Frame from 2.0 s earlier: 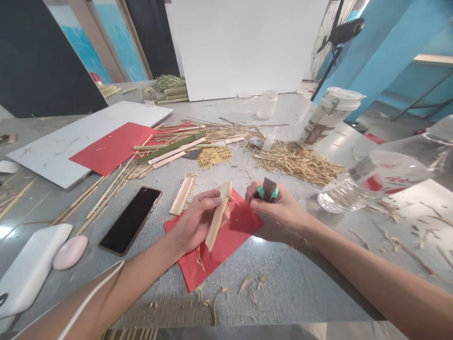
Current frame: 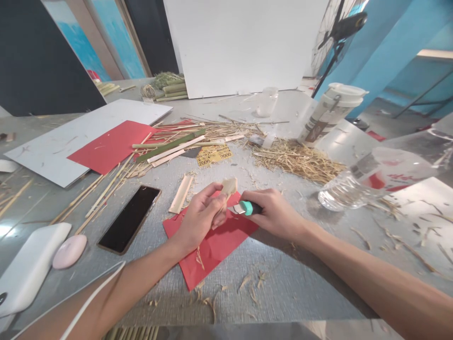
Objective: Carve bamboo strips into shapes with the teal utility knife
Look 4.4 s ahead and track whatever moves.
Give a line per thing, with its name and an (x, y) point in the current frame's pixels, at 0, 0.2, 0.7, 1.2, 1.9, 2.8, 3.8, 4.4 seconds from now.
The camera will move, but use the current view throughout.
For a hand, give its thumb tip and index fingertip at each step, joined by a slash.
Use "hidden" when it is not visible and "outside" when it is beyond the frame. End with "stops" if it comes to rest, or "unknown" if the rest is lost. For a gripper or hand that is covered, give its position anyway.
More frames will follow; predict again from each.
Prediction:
pointed bamboo strip: (226, 194) (227, 193) (223, 191) (220, 190) (217, 189) (218, 191) (218, 191) (221, 194)
left hand: (228, 193)/(228, 196) (228, 194)/(228, 196) (230, 193)/(231, 200) (227, 191)/(225, 209) (225, 189)/(225, 207) (228, 195)/(225, 211) stops

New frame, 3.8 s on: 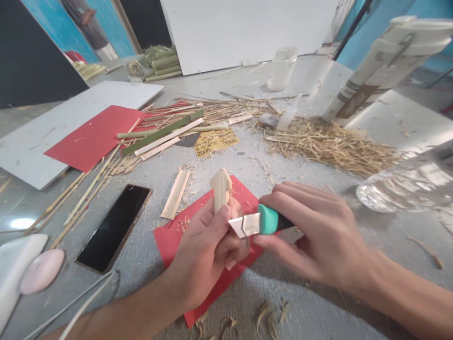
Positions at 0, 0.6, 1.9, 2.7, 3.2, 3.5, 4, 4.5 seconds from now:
teal utility knife: (266, 220) (266, 221) (266, 222) (257, 217) stops
left hand: (233, 198)/(230, 229) (239, 203)/(233, 234) (239, 206)/(234, 239) (232, 201)/(226, 233) stops
right hand: (251, 234)/(262, 221) (251, 236)/(261, 220) (250, 237)/(269, 228) (252, 225)/(259, 220) (254, 220)/(259, 223) (254, 221)/(261, 225) (252, 220)/(262, 229) (252, 222)/(266, 231)

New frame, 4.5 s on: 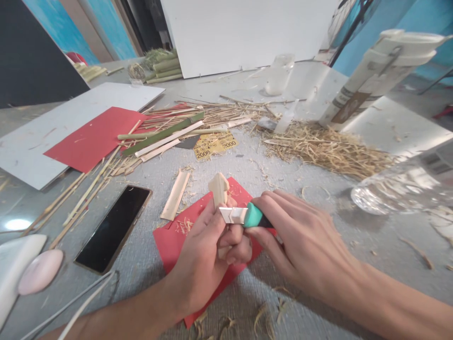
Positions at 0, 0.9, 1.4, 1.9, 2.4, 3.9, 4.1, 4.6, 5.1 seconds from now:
pointed bamboo strip: (220, 196) (220, 197) (220, 197) (225, 206) (228, 207) (223, 206) (223, 206) (220, 204) (221, 203)
teal utility knife: (252, 216) (251, 214) (251, 214) (256, 206) (257, 208) (255, 205) (253, 203) stops
left hand: (229, 203)/(223, 234) (226, 203)/(223, 231) (228, 200)/(224, 230) (238, 210)/(232, 243) (238, 209)/(237, 236) (229, 200)/(231, 212) (227, 200)/(233, 215) (243, 206)/(240, 200) (241, 205)/(236, 200)
right hand: (250, 222)/(263, 232) (248, 220)/(264, 231) (248, 220)/(264, 230) (251, 211)/(264, 222) (253, 215)/(264, 224) (250, 213)/(263, 217) (250, 210)/(262, 214) (247, 215)/(257, 216) (246, 214)/(257, 214)

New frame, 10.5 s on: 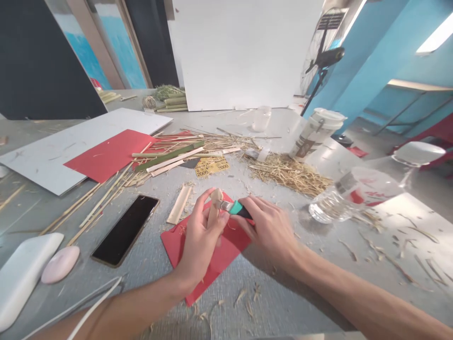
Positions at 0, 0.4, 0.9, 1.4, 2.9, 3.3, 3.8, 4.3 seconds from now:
pointed bamboo strip: (214, 208) (213, 204) (233, 208) (233, 209) (221, 204) stops
teal utility knife: (236, 208) (251, 196) (256, 217) (254, 214) (245, 214) stops
left hand: (226, 208)/(216, 191) (222, 205)/(212, 188) (238, 217)/(230, 204) (239, 219)/(228, 206) (231, 215)/(225, 193) (231, 214)/(225, 195) (232, 216)/(224, 194) (233, 217)/(225, 195)
right hand: (234, 212)/(243, 217) (242, 201)/(252, 213) (235, 230)/(226, 233) (233, 226)/(226, 227) (235, 221)/(244, 224) (234, 221)/(244, 224) (235, 222)/(249, 226) (235, 223)/(251, 226)

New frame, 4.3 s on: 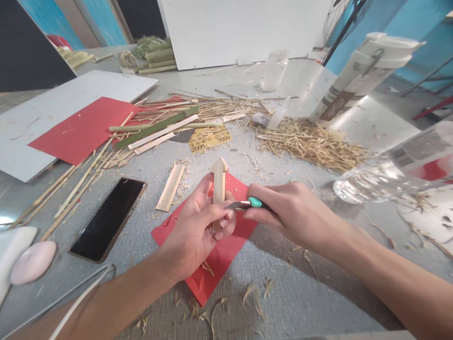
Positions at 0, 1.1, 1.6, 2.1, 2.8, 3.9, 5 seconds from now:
pointed bamboo strip: (219, 190) (223, 192) (223, 192) (214, 186) stops
left hand: (238, 207)/(225, 175) (236, 208)/(233, 174) (237, 207)/(230, 167) (229, 192)/(225, 167) (227, 191)/(224, 167) (231, 191)/(224, 167) (230, 194)/(225, 165)
right hand: (241, 215)/(261, 215) (239, 216)/(251, 216) (237, 217)/(253, 222) (243, 215)/(248, 209) (237, 218)/(248, 207) (236, 222)/(249, 209) (238, 220)/(251, 210)

